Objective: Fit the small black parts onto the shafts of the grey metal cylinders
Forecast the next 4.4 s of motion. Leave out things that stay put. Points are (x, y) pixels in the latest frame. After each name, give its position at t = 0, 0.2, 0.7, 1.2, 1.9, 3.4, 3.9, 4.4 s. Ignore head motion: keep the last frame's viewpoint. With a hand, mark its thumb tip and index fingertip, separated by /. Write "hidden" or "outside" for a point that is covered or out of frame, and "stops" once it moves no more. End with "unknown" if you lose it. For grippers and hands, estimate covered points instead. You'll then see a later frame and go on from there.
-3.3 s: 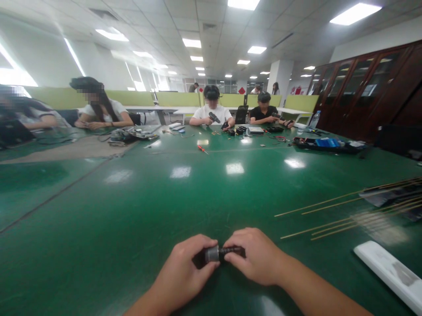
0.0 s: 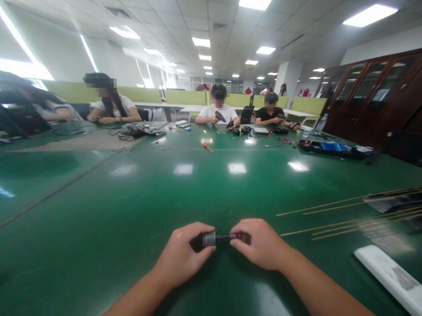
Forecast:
grey metal cylinder with shaft: (209, 239) (208, 239) (208, 239) (207, 237) (207, 237) (141, 240) hidden hidden
left hand: (211, 245)/(215, 234) (210, 246)/(215, 235) (210, 244)/(214, 233) (210, 245)/(213, 234) (209, 243)/(213, 232) (152, 245)/(150, 232) unknown
right hand: (233, 243)/(231, 241) (233, 243)/(231, 241) (234, 242)/(231, 240) (234, 242)/(231, 240) (234, 241)/(231, 238) (236, 234)/(233, 231) (234, 238)/(231, 234) (232, 269)/(222, 260)

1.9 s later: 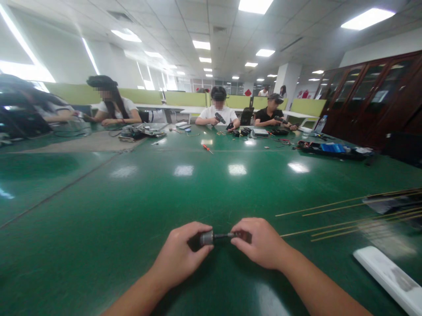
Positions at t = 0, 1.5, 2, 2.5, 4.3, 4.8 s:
grey metal cylinder with shaft: (206, 238) (141, 241) hidden hidden hidden hidden
left hand: (208, 244)/(212, 233) (152, 246)/(150, 233) unknown
right hand: (234, 242)/(231, 239) (236, 235)/(233, 232) (234, 239)/(230, 235) (231, 270)/(222, 261) (230, 253)/(223, 243) (229, 253)/(222, 243)

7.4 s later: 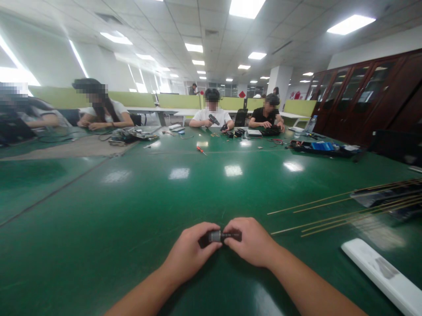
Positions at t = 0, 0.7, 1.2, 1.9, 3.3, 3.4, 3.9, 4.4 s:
small black part: (233, 235) (233, 234) (234, 234) (235, 232) (238, 228) (238, 228) (240, 227) (241, 226)
left hand: (218, 243)/(221, 232) (217, 242)/(220, 232) (217, 241)/(220, 231) (216, 240)/(218, 229) (215, 237)/(217, 226) stops
right hand: (227, 241)/(224, 237) (228, 240)/(225, 237) (230, 240)/(226, 237) (230, 236)/(226, 233) (233, 232)/(229, 231) (233, 232)/(229, 231) (235, 231)/(231, 229) (237, 230)/(233, 228)

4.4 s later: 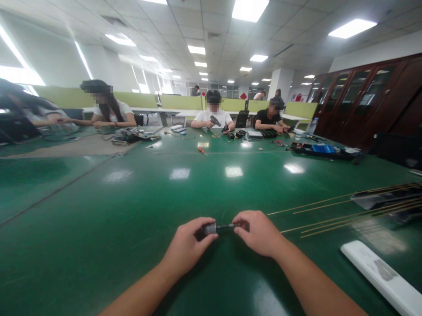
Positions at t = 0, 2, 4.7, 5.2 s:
left hand: (214, 235)/(216, 223) (180, 293)/(189, 253) unknown
right hand: (237, 229)/(233, 228) (220, 265)/(211, 256) (223, 254)/(218, 237) (222, 255)/(218, 238)

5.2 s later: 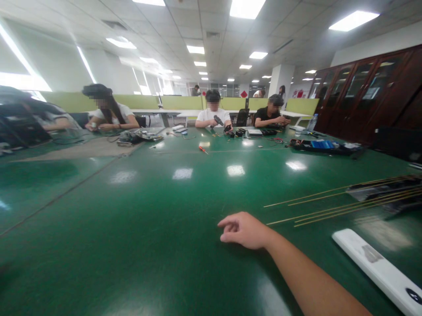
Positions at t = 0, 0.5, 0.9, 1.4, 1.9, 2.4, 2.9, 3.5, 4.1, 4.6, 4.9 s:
grey metal cylinder with shaft: hidden (155, 214) (203, 222) (207, 228) stops
right hand: (221, 242)/(217, 229) (221, 238)/(217, 225) (225, 232)/(221, 209) (220, 236)/(215, 225) (219, 234)/(215, 229) (220, 234)/(216, 231) (222, 232)/(218, 229) stops

